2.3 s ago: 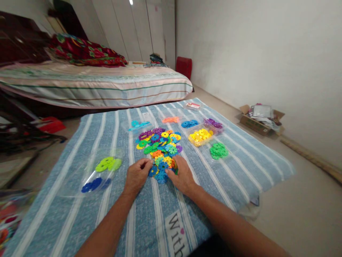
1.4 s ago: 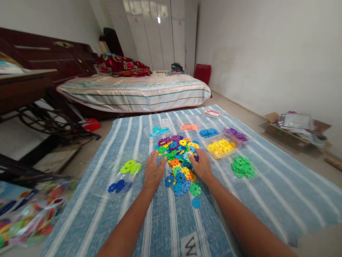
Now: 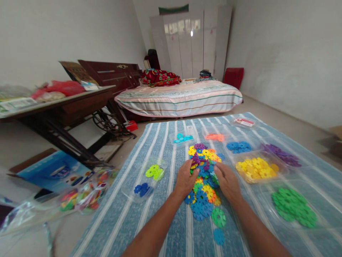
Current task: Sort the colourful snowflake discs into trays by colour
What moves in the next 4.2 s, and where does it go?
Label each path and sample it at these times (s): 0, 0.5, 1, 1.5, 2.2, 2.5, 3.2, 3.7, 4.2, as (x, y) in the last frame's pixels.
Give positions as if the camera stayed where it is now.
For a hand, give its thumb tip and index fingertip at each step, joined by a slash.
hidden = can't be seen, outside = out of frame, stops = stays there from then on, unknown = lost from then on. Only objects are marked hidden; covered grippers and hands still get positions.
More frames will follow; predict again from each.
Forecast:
purple snowflake disc: hidden (208, 171) (211, 171) (241, 150) hidden hidden hidden hidden hidden
purple snowflake disc: hidden (198, 176) (194, 173) (191, 171) (193, 176) (193, 176) (193, 177) (197, 180) (222, 167)
left hand: (197, 170)/(195, 161) (198, 183)/(198, 174) (195, 178)/(196, 175) (191, 176)/(192, 170) (194, 179)/(195, 175) (194, 178)/(195, 176) (194, 179)/(196, 176) (195, 181)/(198, 178) (195, 179)/(194, 170)
right hand: (215, 169)/(214, 165) (212, 171)/(212, 169) (214, 172)/(212, 171) (249, 153)/(247, 151) (219, 175)/(217, 173) (233, 194)/(232, 185) (274, 223)/(270, 218) (209, 188)/(203, 183) (233, 171)/(228, 170)

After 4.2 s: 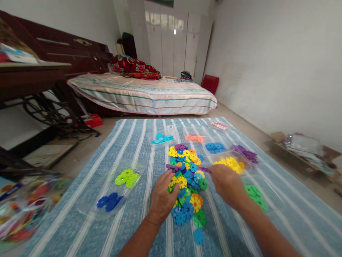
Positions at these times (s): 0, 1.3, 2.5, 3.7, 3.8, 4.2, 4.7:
yellow snowflake disc: hidden hidden hidden (219, 164) (231, 158) (241, 151) (241, 151)
left hand: (177, 184)/(176, 174) (169, 181)/(171, 175) (168, 181)/(169, 177) (170, 180)/(170, 175) (170, 180)/(170, 175) (173, 180)/(171, 176) (174, 180)/(172, 177)
right hand: (214, 172)/(209, 172) (175, 173)/(173, 171) (209, 171)/(207, 170) (214, 161)/(213, 166) (225, 155)/(225, 159) (223, 158)/(222, 160) (188, 171)/(188, 174)

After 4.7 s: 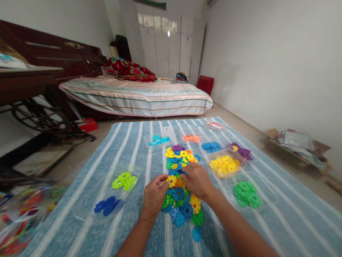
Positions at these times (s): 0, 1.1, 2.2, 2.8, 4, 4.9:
yellow snowflake disc: (172, 181) (172, 181) (178, 181) (179, 184) (183, 184) (175, 177)
left hand: (171, 181)/(169, 178) (172, 181)/(169, 178) (177, 185)/(175, 181) (175, 186)/(174, 182) (185, 189)/(184, 189) (175, 177)/(177, 181)

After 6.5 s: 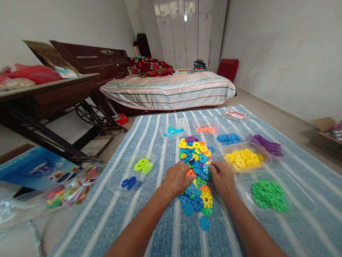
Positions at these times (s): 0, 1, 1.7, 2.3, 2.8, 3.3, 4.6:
small bunch of orange snowflake discs: (191, 173) (184, 168) (185, 167) (181, 163) (179, 158) (225, 146) hidden
left hand: (192, 176)/(189, 176) (184, 173)/(184, 166) (186, 175)/(186, 171) (180, 170)/(180, 166) (181, 165)/(178, 162) (220, 153)/(221, 150) (206, 119)/(204, 119)

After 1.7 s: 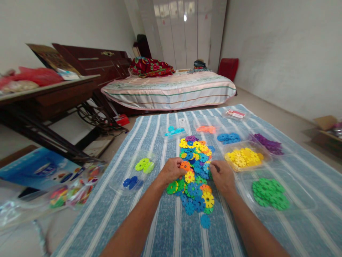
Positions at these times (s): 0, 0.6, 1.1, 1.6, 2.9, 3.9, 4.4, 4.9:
small bunch of orange snowflake discs: (185, 166) (181, 162) (179, 158) (224, 145) hidden hidden hidden hidden
blue snowflake disc: hidden hidden hidden hidden hidden hidden (191, 175) (179, 173)
left hand: (187, 174)/(186, 170) (181, 169)/(181, 165) (181, 164)/(179, 161) (220, 152)/(221, 149) (206, 119)/(204, 119) (195, 185)/(193, 179) (193, 184)/(191, 180) (181, 181)/(179, 176)

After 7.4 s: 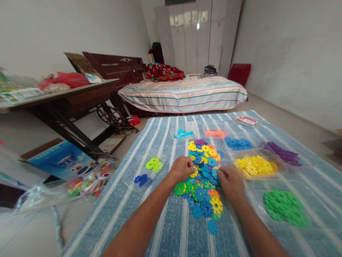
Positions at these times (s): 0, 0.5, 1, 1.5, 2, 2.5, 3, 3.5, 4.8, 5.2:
yellow snowflake disc: (193, 171) (186, 165) (186, 168) (187, 168) (185, 167) (184, 165) hidden hidden (184, 160) (186, 161)
left hand: (194, 170)/(191, 172) (186, 168)/(189, 164) (184, 170)/(188, 163) (182, 170)/(187, 168) (192, 178)/(189, 177) (182, 169)/(182, 175) (180, 170)/(180, 175) (182, 169)/(182, 174) (185, 174)/(186, 167) (185, 174)/(187, 165)

